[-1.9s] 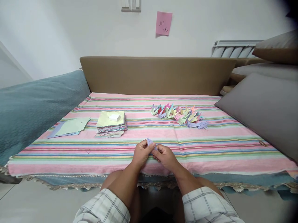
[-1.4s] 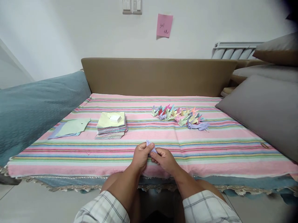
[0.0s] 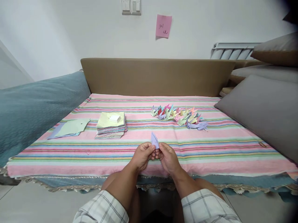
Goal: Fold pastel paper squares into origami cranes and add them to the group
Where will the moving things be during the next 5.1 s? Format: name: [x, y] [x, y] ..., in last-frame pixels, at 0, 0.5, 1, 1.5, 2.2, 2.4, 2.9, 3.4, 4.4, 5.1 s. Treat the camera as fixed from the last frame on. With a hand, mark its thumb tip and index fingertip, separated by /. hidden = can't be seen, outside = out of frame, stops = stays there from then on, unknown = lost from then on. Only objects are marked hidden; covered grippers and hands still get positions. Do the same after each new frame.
left hand: [156, 146]/[154, 151] [157, 147]/[153, 150] [156, 145]/[152, 150] [159, 149]/[154, 151] [158, 148]/[154, 148] [159, 149]/[154, 149] [158, 149]/[154, 150] [157, 147]/[152, 149] [158, 148]/[155, 150] [160, 153]/[156, 153]

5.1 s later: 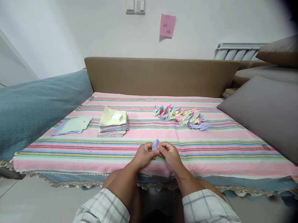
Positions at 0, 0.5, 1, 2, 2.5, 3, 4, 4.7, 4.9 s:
left hand: [162, 152]/[158, 152] [159, 146]/[157, 149] [158, 146]/[159, 147] [160, 150]/[157, 151] [159, 150]/[155, 152] [158, 150]/[156, 154] [160, 150]/[158, 150] [159, 147]/[156, 150] [159, 146]/[156, 150]
right hand: [158, 146]/[158, 148] [160, 145]/[158, 146] [159, 146]/[158, 143] [161, 149]/[159, 140] [161, 149]/[159, 140] [161, 150]/[160, 142] [161, 150]/[161, 150] [161, 148]/[157, 146] [161, 147]/[160, 146]

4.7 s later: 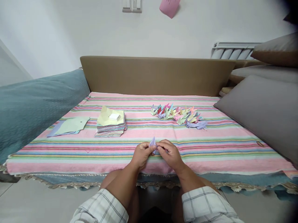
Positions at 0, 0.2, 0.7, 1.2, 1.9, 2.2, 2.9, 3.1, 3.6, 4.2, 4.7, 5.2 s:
left hand: [157, 146]/[154, 149] [156, 146]/[154, 150] [155, 144]/[153, 145] [153, 144]/[153, 145] [155, 145]/[153, 143] [153, 145]/[153, 140] [154, 143]/[152, 138] [157, 147]/[151, 142] [152, 142]/[152, 144] [154, 145]/[153, 149] [153, 142]/[153, 149] [152, 141]/[154, 147]
right hand: [159, 148]/[154, 145] [159, 146]/[158, 145] [156, 147]/[157, 143] [153, 148]/[152, 147] [157, 146]/[156, 145] [155, 151]/[155, 145] [157, 147]/[155, 146] [158, 145]/[156, 145] [157, 144]/[157, 145] stops

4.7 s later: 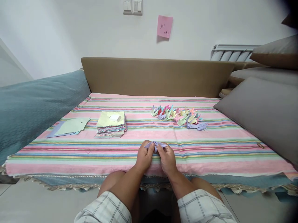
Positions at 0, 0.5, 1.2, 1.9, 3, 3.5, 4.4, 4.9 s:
lavender origami crane: [156, 146] [156, 146] [154, 144] [155, 143] [155, 139] [160, 137] [215, 119] [209, 122]
left hand: [153, 143]/[154, 150] [153, 142]/[155, 149] [150, 140]/[152, 146] [150, 139]/[152, 142] [147, 139]/[148, 143] [145, 141]/[149, 147] stops
right hand: [157, 145]/[155, 144] [158, 144]/[156, 147] [159, 141]/[160, 145] [163, 140]/[161, 144] [166, 142]/[166, 142] [165, 139]/[163, 140] [219, 121]/[217, 123] unknown

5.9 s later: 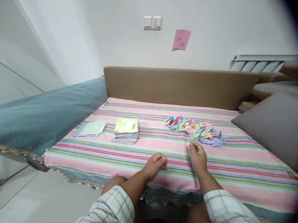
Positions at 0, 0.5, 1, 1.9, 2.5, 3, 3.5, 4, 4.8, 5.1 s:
pale green paper square: hidden hidden hidden hidden [134, 132] [135, 131] [147, 139] [166, 155] [162, 160] [161, 159]
left hand: [166, 158]/[166, 163] [131, 134]/[130, 131] [130, 131]/[127, 135] [129, 133]/[129, 135] [130, 132]/[127, 135] [128, 134]/[129, 136] [129, 133]/[129, 134] [161, 168]/[162, 155] [148, 162]/[152, 157] [146, 159]/[150, 157]
right hand: [191, 145]/[190, 143] [180, 149]/[180, 148] [171, 145]/[170, 144] [135, 132]/[136, 134] [136, 131]/[137, 133] [136, 133]/[138, 134] [157, 142]/[159, 143] [174, 165]/[176, 172] [177, 165]/[173, 157] [178, 164]/[173, 158]

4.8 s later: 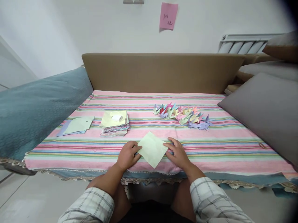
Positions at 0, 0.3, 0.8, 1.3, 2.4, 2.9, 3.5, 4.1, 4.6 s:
pale green paper square: [152, 149] [152, 148] [151, 142] [150, 142] [151, 141] [151, 142] [152, 142] [154, 142] [156, 144]
left hand: [139, 152]/[143, 147] [137, 150]/[141, 147] [138, 147]/[136, 150] [137, 145]/[134, 140] [162, 165]/[162, 149] [154, 167]/[153, 152] [143, 147]/[140, 139] [136, 145]/[143, 143] [149, 152]/[152, 152]
right hand: [167, 151]/[163, 145] [168, 150]/[163, 146] [166, 146]/[166, 147] [164, 144]/[169, 148] [162, 145]/[166, 145] [169, 146]/[168, 140] [166, 147]/[165, 142] [171, 150]/[166, 149] [166, 156]/[164, 157]

